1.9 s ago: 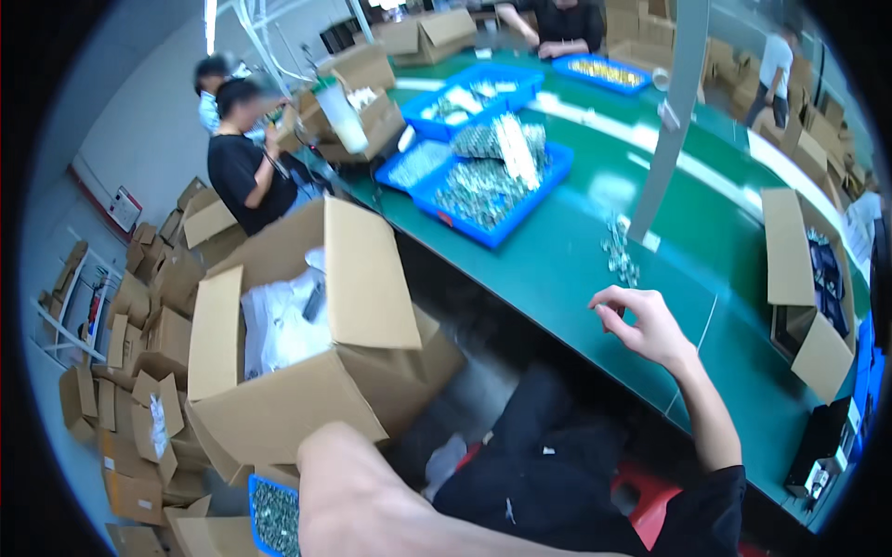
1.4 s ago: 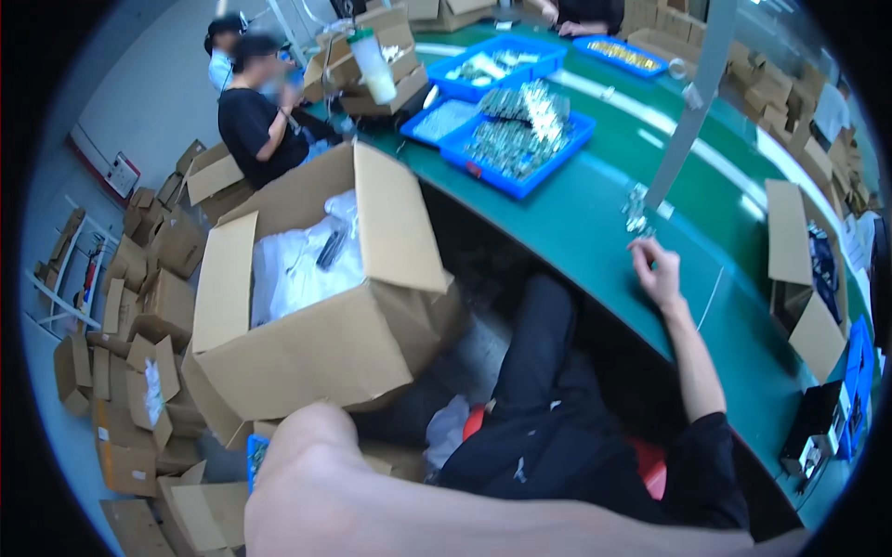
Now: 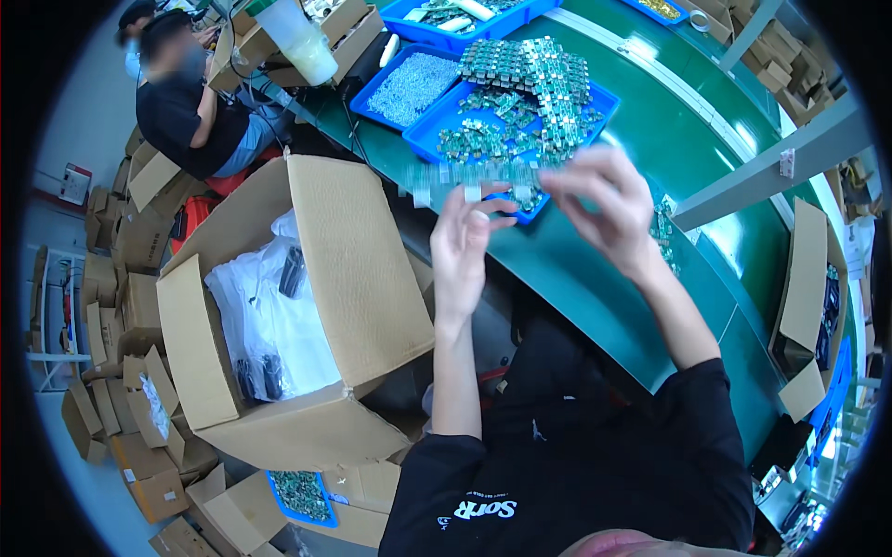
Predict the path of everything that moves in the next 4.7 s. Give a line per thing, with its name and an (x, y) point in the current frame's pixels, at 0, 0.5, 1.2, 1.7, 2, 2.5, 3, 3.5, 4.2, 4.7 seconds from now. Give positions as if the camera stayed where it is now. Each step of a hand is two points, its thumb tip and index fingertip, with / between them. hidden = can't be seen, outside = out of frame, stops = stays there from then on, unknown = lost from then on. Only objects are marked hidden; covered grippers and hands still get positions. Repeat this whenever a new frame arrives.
green circuit board panel: (471, 181) (545, 283) (568, 320) (532, 281) (527, 268) (496, 232) (473, 141) (495, 138) (542, 202) (539, 215)
small green circuit board piece: hidden hidden (574, 234) (573, 260) (567, 244) (559, 203) (512, 105) hidden hidden hidden
left hand: (476, 206)/(484, 181) (522, 271)/(557, 264) (569, 298)/(591, 294) (564, 256)/(554, 239) (558, 238)/(551, 224) (535, 212)/(518, 208) (473, 84)/(484, 109) (518, 130)/(481, 101) (524, 153)/(534, 157) (498, 144)/(513, 162)
right hand: (551, 186)/(552, 169) (594, 226)/(577, 207) (592, 231)/(569, 257) (591, 250)/(567, 264) (579, 227)/(540, 234) (558, 220)/(575, 227) (523, 113)/(529, 100) (522, 135)/(516, 130) (563, 117)/(544, 147) (544, 149)/(541, 170)

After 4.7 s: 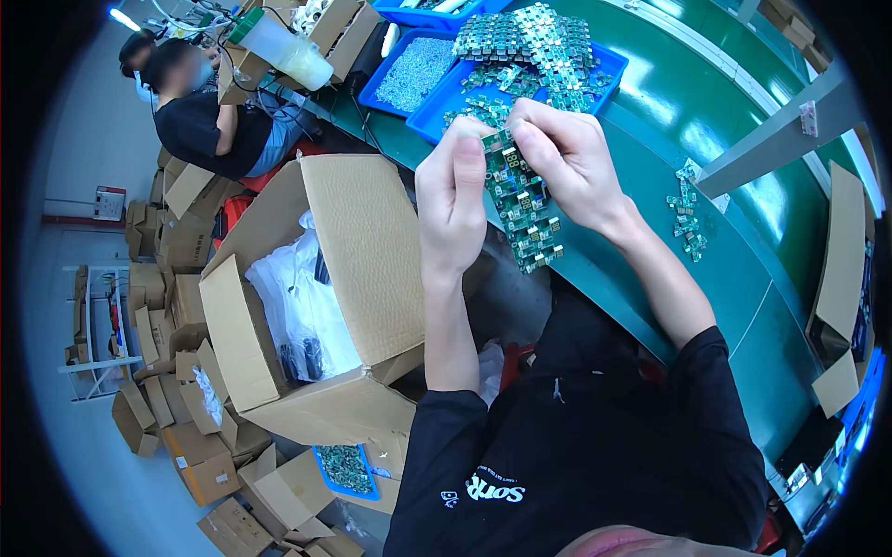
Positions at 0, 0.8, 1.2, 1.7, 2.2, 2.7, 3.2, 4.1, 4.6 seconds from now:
green circuit board panel: (521, 198) (499, 202) (499, 181) (499, 208) (499, 196) (519, 189) (501, 162) (487, 138) (487, 157)
left hand: (464, 132)/(492, 145) (453, 176)/(522, 184) (422, 154)/(476, 143) (465, 152)/(487, 169) (478, 149)/(480, 159) (530, 210)/(539, 208) (493, 188)/(479, 146) (504, 145)/(478, 117) (483, 163)/(491, 147)
right hand: (515, 130)/(524, 149) (506, 99)/(491, 106) (499, 133)/(512, 143) (499, 136)/(495, 147) (499, 141)/(510, 138) (515, 102)/(500, 147) (499, 98)/(486, 112) (499, 116)/(488, 103) (509, 112)/(494, 136)

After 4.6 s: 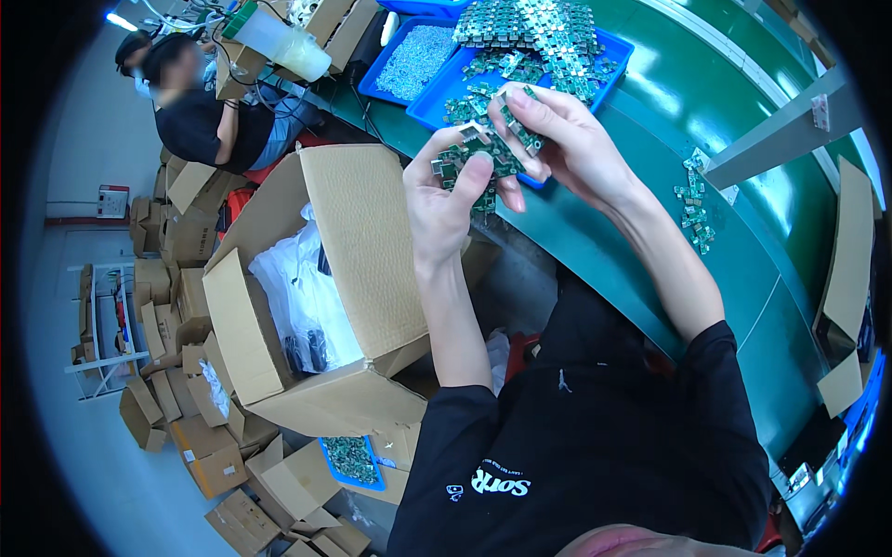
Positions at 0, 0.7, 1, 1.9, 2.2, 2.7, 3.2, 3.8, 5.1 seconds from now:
green circuit board panel: (488, 146) (493, 102) (505, 96) (495, 106) (493, 102) (489, 97) (495, 103) (502, 120) (519, 121)
left hand: (484, 153)/(492, 136) (494, 99)/(488, 76) (529, 97)/(524, 80) (517, 99)/(513, 87) (504, 103)/(498, 98) (501, 90)/(494, 89) (502, 98)/(491, 91) (518, 128)/(513, 114) (527, 131)/(533, 129)
right hand: (510, 99)/(495, 125) (522, 77)/(520, 73) (524, 82)/(533, 79) (517, 92)/(516, 74) (516, 90)/(523, 82) (517, 83)/(523, 75) (520, 95)/(521, 78) (529, 113)/(520, 108) (512, 97)/(508, 93)

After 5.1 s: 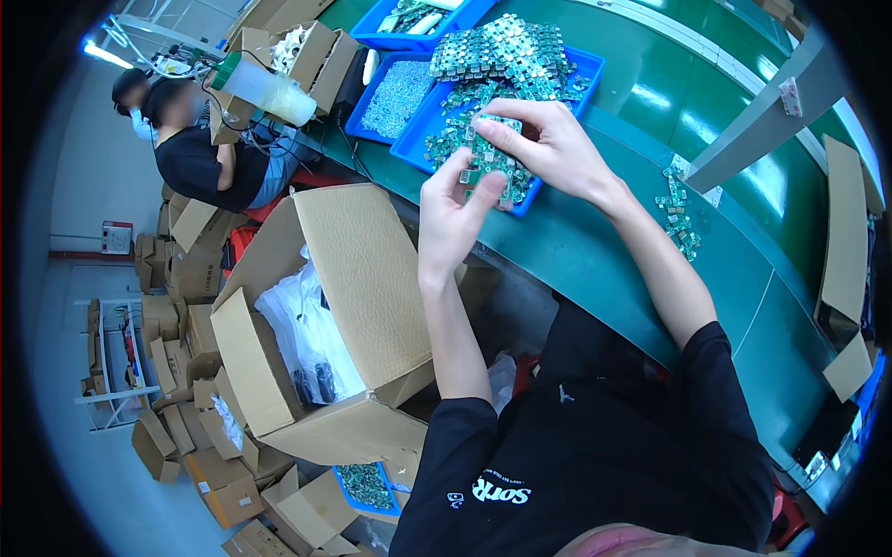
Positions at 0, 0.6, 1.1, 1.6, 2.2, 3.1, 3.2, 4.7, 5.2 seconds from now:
green circuit board panel: (489, 156) (478, 147) (470, 137) (471, 129) (470, 128) (474, 141) (474, 141) (473, 153) (461, 142)
left hand: (497, 165)/(504, 162) (452, 147)/(464, 140) (482, 138)/(477, 138) (477, 126)/(464, 122) (484, 129)/(472, 128) (449, 119)/(435, 96) (451, 119)/(431, 95) (468, 162)/(473, 150) (460, 148)/(450, 136)
right hand: (480, 133)/(478, 129) (480, 128)/(472, 126) (496, 137)/(487, 122) (492, 123)/(493, 110) (490, 127)/(493, 116) (481, 148)/(478, 123) (480, 149)/(477, 124) (485, 151)/(476, 142) (481, 142)/(478, 126)

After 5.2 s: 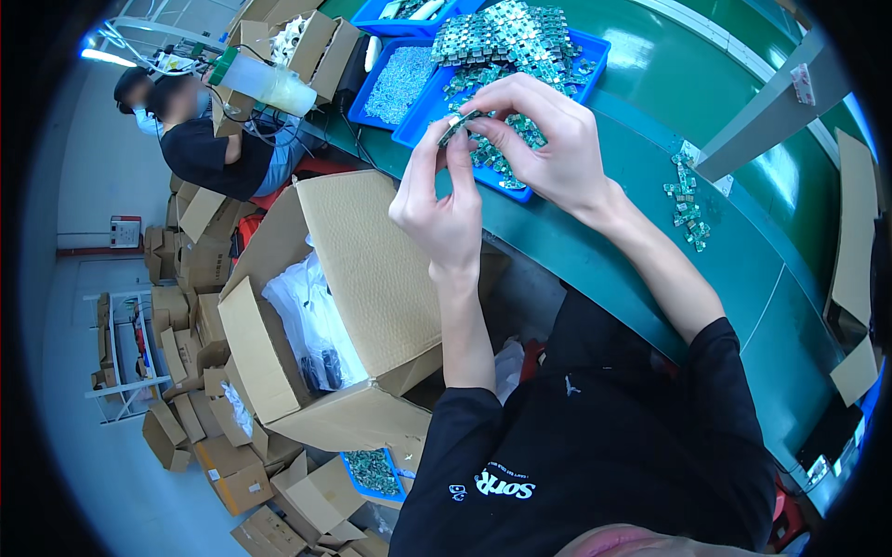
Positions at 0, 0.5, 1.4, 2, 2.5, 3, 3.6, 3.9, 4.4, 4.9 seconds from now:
green circuit board panel: (459, 127) (446, 136) (445, 113) hidden hidden hidden hidden hidden hidden hidden
green circuit board panel: (527, 40) (527, 40) (527, 40) (529, 62) (493, 59) (482, 70) (490, 86) (511, 135) (514, 127) (514, 102)
left hand: (457, 133)/(448, 121) (434, 131)/(447, 112) (446, 111)/(446, 106) (518, 71)/(491, 64) (486, 57)/(473, 47) (481, 69)/(460, 48) (485, 92)/(473, 78) (518, 142)/(508, 122) (524, 171)/(520, 149) (493, 116)/(474, 103)
right hand: (478, 127)/(475, 110) (484, 110)/(471, 89) (492, 120)/(486, 101) (541, 70)/(551, 43) (509, 81)/(507, 56) (499, 89)/(499, 66) (504, 81)/(512, 59) (518, 56)/(502, 53) (519, 52)/(497, 63) (524, 56)/(512, 48)

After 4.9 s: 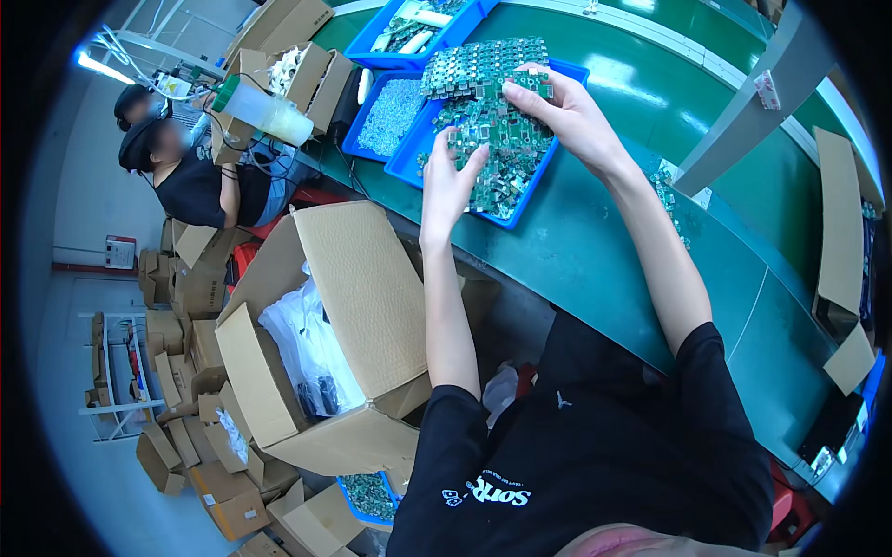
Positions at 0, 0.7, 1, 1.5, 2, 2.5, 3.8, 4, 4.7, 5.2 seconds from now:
green circuit board panel: (502, 132) (492, 152) (496, 154) (491, 175) (449, 159) (448, 157) (461, 193) (463, 192) (461, 170) (463, 165)
left hand: (483, 146)/(466, 134) (469, 142)/(492, 156) (459, 142)/(486, 153) (434, 139)/(465, 150) (450, 169)/(433, 153) (444, 160)/(426, 151) (434, 193)/(442, 172) (434, 192)/(443, 169) (409, 178)/(420, 151) (432, 166)/(432, 151)
right hand: (510, 90)/(499, 82) (502, 99)/(486, 122) (503, 99)/(495, 121) (475, 132)/(482, 146) (471, 172)/(463, 139) (465, 169)/(464, 134) (472, 171)/(476, 174) (473, 167)/(475, 171) (477, 140)/(466, 146) (481, 137)/(468, 140)

